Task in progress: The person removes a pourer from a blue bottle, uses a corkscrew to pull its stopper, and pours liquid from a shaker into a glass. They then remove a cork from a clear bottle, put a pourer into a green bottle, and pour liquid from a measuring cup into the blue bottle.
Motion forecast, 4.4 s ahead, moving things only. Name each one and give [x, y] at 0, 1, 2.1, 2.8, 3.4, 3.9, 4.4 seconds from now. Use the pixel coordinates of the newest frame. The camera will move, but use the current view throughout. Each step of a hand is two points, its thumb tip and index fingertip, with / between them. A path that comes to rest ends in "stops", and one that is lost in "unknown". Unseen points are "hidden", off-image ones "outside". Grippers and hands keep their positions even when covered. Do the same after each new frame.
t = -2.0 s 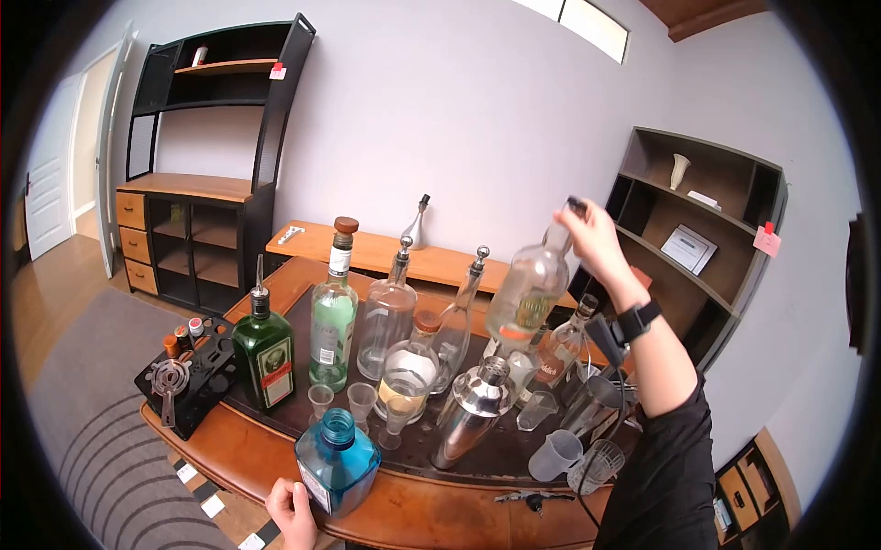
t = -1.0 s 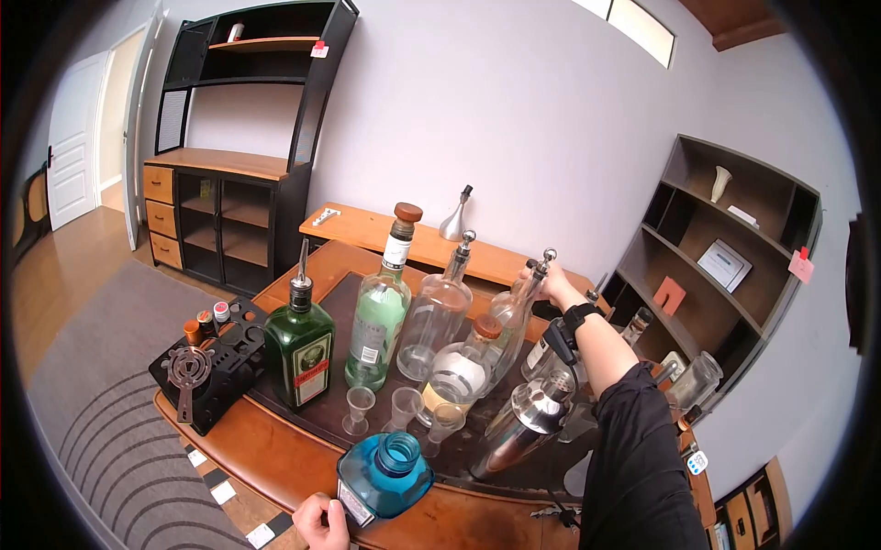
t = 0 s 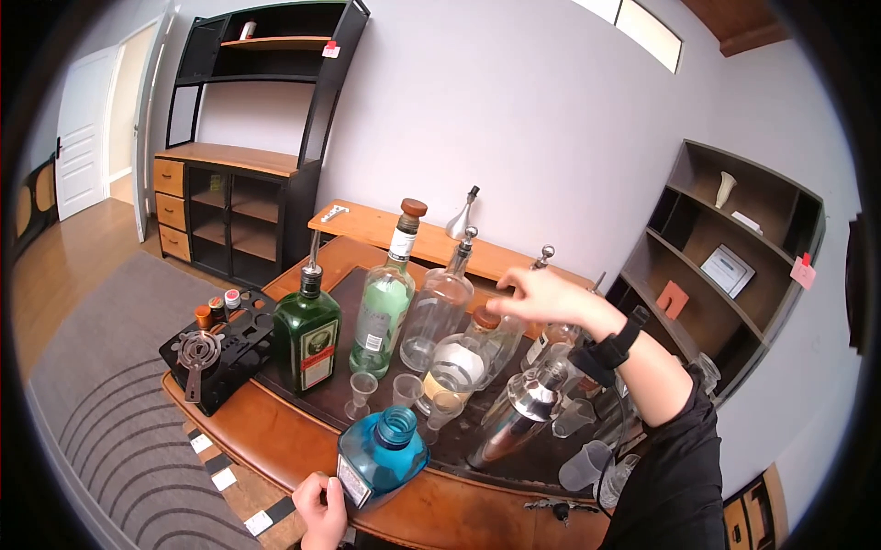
clear bottle with yellow label and brown cork: [456, 368] [490, 274] [475, 194] [457, 288] [458, 307] stops
right hand: [492, 306]/[507, 283] [531, 188]/[541, 195] [496, 130]/[512, 143] [472, 244]/[486, 249] [491, 262]/[497, 264] [564, 231]/[541, 228] [666, 465]/[657, 455]

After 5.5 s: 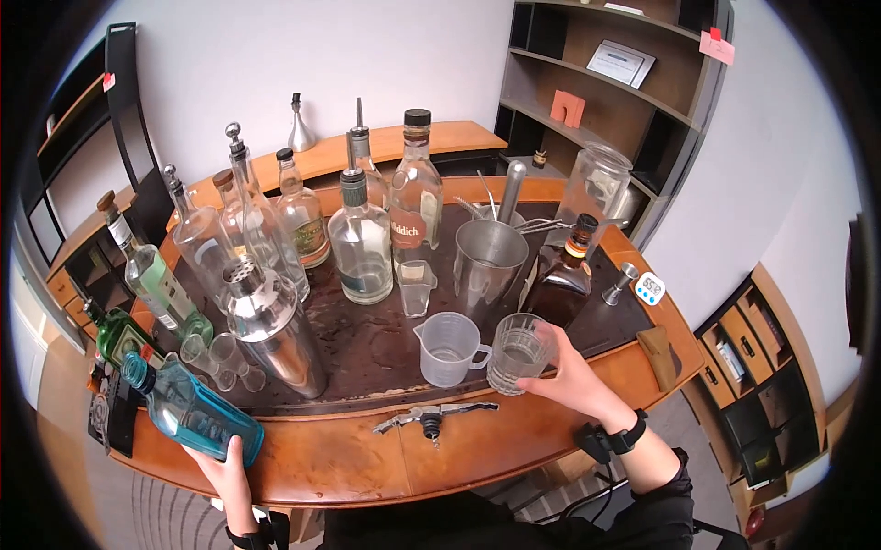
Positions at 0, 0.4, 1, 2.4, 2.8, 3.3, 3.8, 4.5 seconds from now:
cut-glass tumbler: [519, 353] [523, 355] [522, 333] [493, 319] [483, 318] [470, 316] [534, 353] [521, 353]
right hand: [520, 385]/[537, 323] [510, 385]/[532, 332] [515, 371]/[529, 294] [514, 355]/[494, 273] [510, 348]/[461, 281] [505, 329]/[445, 296] [525, 381]/[551, 318] [550, 384]/[559, 334]

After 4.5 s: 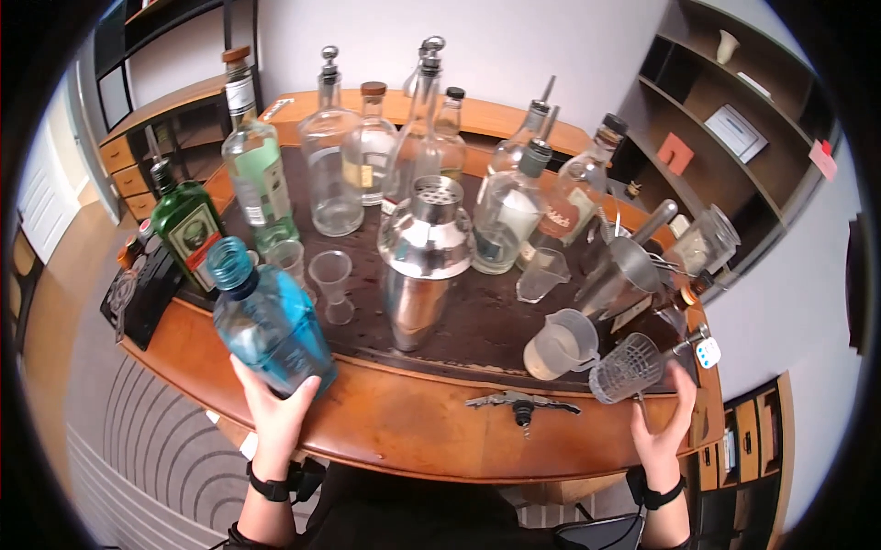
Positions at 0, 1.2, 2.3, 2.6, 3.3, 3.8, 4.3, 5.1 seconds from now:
blue glass gin bottle: [273, 326] [321, 362] hidden hidden hidden [326, 357] [326, 358] hidden
clear plastic measuring cup with handle: [560, 345] [553, 333] [401, 287] [393, 283] [380, 278] [382, 276] [384, 269] [375, 260]
left hand: [312, 380]/[249, 333] [339, 424]/[288, 348] unknown
right hand: [638, 406]/[671, 366] [589, 355]/[580, 368] [466, 241]/[464, 267] [453, 237]/[453, 261] [428, 219]/[436, 246] [430, 220]/[439, 239] [434, 205]/[450, 226] [413, 189]/[440, 209]

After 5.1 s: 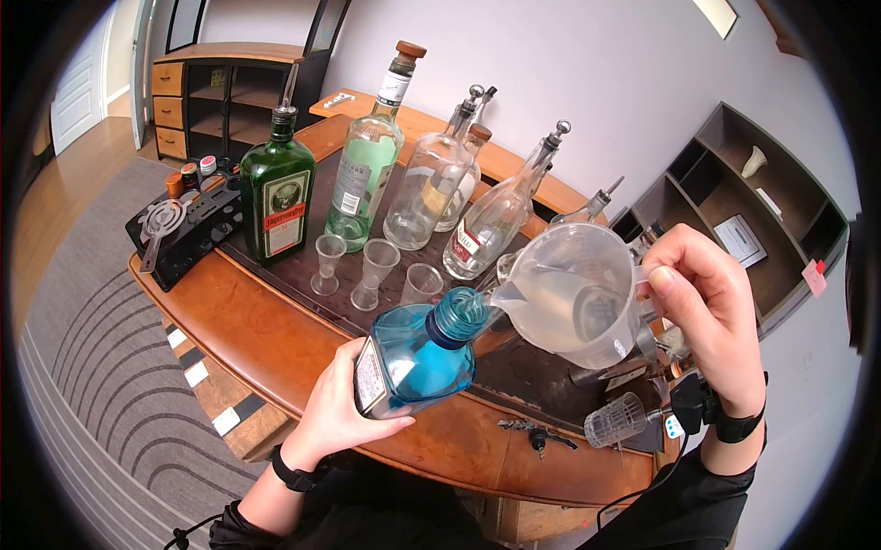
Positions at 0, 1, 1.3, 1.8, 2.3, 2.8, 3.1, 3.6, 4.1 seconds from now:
clear plastic measuring cup with handle: [573, 294] [574, 290] [571, 286] [569, 283] [571, 281] [569, 279] [570, 280] [566, 274] [553, 271]
right hand: [649, 274]/[648, 285] [651, 273]/[655, 279] [651, 267]/[652, 278] [644, 263]/[650, 275] [644, 256]/[658, 268] [637, 252]/[656, 263] [638, 250]/[656, 258] [626, 232]/[649, 247] [592, 218]/[626, 228]

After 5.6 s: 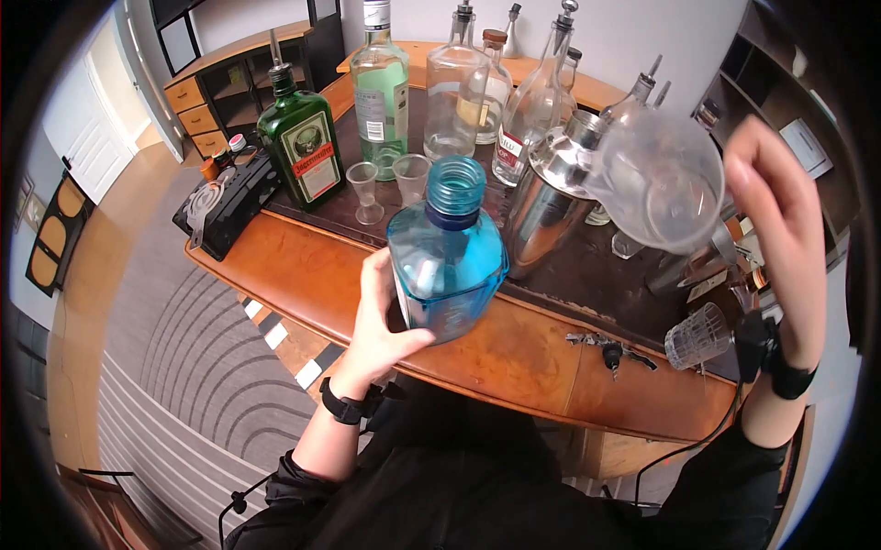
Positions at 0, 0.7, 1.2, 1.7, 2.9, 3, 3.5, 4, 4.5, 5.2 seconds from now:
blue glass gin bottle: [445, 264] [427, 271] [452, 274] [466, 270] [447, 267] [458, 268] [447, 263] [432, 262] [429, 270] [426, 274]
clear plastic measuring cup with handle: [659, 180] [635, 264] [641, 266] stops
left hand: [438, 333]/[398, 244] [300, 246]/[359, 207] [463, 326]/[387, 212] [457, 326]/[421, 188] [448, 298]/[374, 197] [459, 304]/[389, 196] [448, 297]/[377, 194] [423, 283]/[357, 195] [419, 305]/[346, 208] [413, 305]/[342, 214]
right hand: [727, 166]/[740, 191] [674, 295]/[672, 300] [684, 303]/[681, 297] [707, 289]/[699, 320] [700, 300]/[693, 326] [697, 299]/[691, 325] [679, 300]/[682, 320] [674, 302]/[680, 320] [659, 328]/[656, 324] [643, 371]/[645, 340]

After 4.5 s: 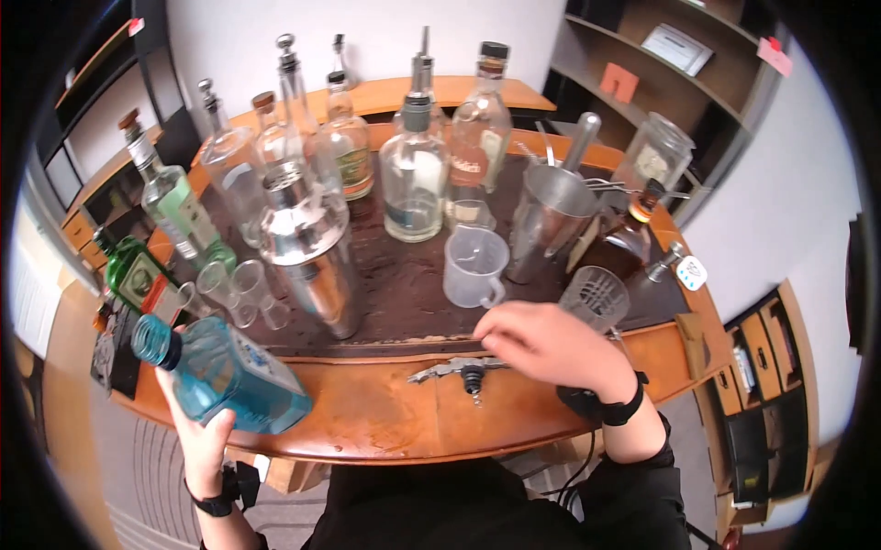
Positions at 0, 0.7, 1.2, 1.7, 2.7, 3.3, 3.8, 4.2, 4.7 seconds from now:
blue glass gin bottle: [230, 375] [229, 379] [209, 379] [256, 394] [323, 402] stops
metal corkscrew with black stopper: [469, 370] [469, 369] [473, 364] [458, 242] [289, 324] [275, 332] [273, 337] [277, 334] [270, 343]
left hand: [224, 411]/[162, 345] [221, 412]/[164, 349] [241, 412]/[180, 335] [310, 431]/[223, 342] [194, 397]/[174, 306] [238, 395]/[228, 343] [257, 385]/[243, 345] [240, 379]/[243, 317] [221, 372]/[274, 349]
right hand: [492, 343]/[491, 337] [499, 391]/[485, 358] [485, 380]/[470, 363] [465, 310]/[427, 239] [320, 348]/[256, 276] [364, 334]/[325, 294] [344, 349]/[329, 319] [354, 325]/[308, 287] [373, 426]/[337, 380]

